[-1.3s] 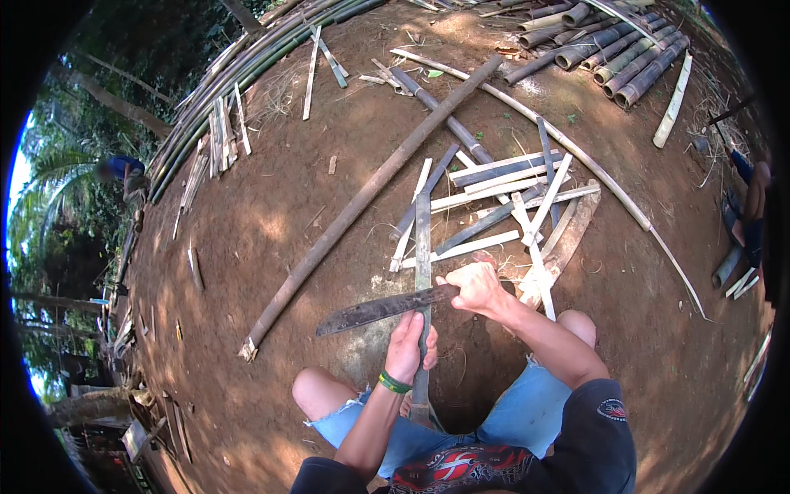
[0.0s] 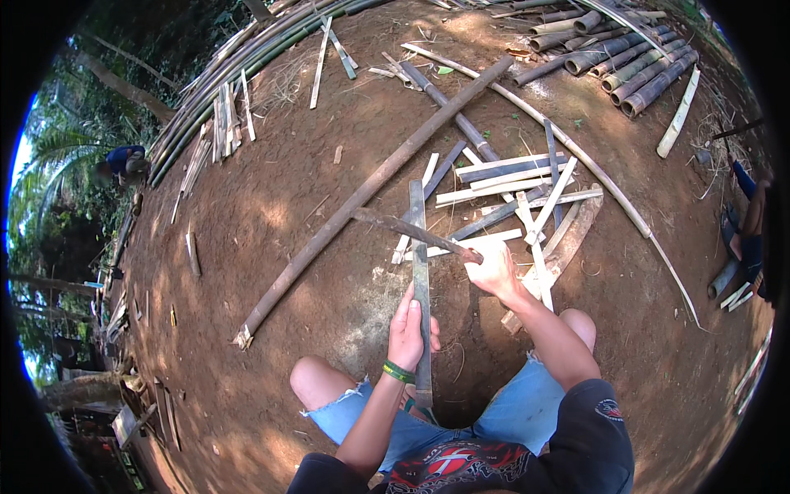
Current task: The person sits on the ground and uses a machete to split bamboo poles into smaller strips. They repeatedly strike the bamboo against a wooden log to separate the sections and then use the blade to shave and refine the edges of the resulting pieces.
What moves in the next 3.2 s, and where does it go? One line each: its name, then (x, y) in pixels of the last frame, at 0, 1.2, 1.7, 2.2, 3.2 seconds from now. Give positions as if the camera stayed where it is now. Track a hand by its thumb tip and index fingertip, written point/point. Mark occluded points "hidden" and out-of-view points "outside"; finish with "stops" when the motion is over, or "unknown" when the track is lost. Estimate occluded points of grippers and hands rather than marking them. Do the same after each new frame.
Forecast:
dark steel machete: (417, 233) (399, 256) (479, 180) (404, 236) (479, 182)
flat bamboo strip: (421, 296) (429, 305) (411, 324) (429, 318) (436, 321)
left hand: (416, 304)/(413, 283) (419, 312)/(435, 292) (398, 333)/(423, 327) (415, 324)/(434, 335) (409, 348)/(437, 339)
right hand: (465, 258)/(465, 251) (465, 268)/(460, 254) (499, 221)/(502, 225) (472, 261)/(468, 246) (502, 220)/(504, 215)

